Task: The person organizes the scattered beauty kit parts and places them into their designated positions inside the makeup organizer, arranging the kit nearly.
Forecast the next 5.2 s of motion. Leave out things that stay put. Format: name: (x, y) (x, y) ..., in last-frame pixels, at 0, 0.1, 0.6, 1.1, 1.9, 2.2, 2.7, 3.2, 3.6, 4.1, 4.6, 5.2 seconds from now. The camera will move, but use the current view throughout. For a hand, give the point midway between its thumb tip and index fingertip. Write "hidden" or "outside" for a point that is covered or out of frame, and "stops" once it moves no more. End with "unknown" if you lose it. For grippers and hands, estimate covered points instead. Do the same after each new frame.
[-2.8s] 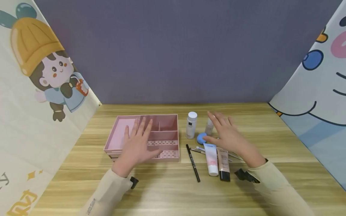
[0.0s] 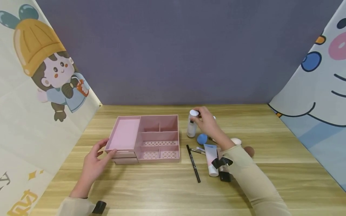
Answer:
wide white-capped bottle with black label: (192, 124) (192, 123) (191, 118) (188, 112) (182, 106) (179, 104) (170, 105) (159, 108) (153, 110) (147, 114) (145, 118) (145, 122)
right hand: (194, 114) (194, 113) (193, 107) (190, 101) (181, 94) (177, 92) (168, 93) (156, 96) (150, 99) (144, 103) (142, 109) (142, 114)

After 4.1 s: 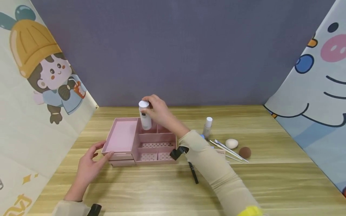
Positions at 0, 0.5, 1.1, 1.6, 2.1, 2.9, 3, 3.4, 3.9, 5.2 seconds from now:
wide white-capped bottle with black label: (145, 115) (143, 119) (143, 123) (143, 126) stops
right hand: (142, 105) (140, 110) (140, 115) (140, 119) (140, 120) (141, 115) (143, 114) (149, 112) (164, 109) (205, 109)

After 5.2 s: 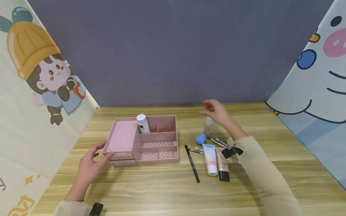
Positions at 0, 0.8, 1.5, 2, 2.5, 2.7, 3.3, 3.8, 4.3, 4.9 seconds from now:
slim frosted bottle with white cap: (208, 126) (208, 126) (208, 125) (208, 124) (205, 119) (203, 117) (196, 115) (191, 112) (183, 111) (172, 113)
right hand: (205, 108) (211, 117) unknown

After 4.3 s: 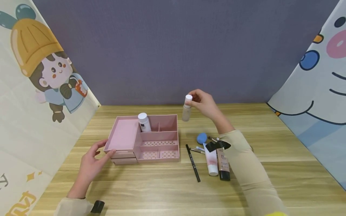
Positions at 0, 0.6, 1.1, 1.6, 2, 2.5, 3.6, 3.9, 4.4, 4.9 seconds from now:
slim frosted bottle with white cap: (187, 108) (176, 109) (167, 111) (162, 114) (157, 117) (154, 120) (154, 126) stops
right hand: (189, 99) (177, 100) (166, 103) (160, 106) (155, 109) (153, 112) (152, 121) (152, 122) (153, 122) (154, 118)

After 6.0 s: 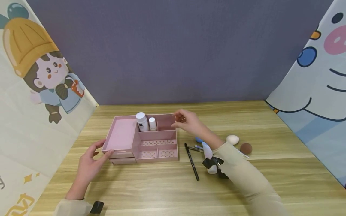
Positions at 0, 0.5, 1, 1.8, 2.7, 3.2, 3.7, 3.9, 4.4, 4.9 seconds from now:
white tube with blue and pink ends: (209, 157) (209, 157) (209, 157) (208, 159) (212, 160) (213, 159) (208, 154) (207, 152) (200, 147) (194, 141)
right hand: (174, 121) (190, 127) (206, 138) (210, 149) (211, 150) (212, 146) (209, 140) (208, 139) (204, 135) (198, 129)

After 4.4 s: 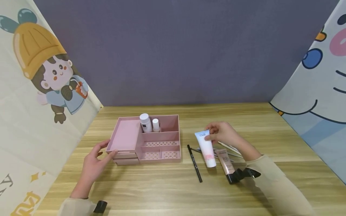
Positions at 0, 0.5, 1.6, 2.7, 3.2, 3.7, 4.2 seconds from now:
white tube with blue and pink ends: (206, 149) (200, 142) (189, 134) (177, 124) (174, 120) (169, 120) (167, 123)
right hand: (207, 136) (201, 130) (191, 122) (181, 114) (179, 111) (175, 114) (172, 117)

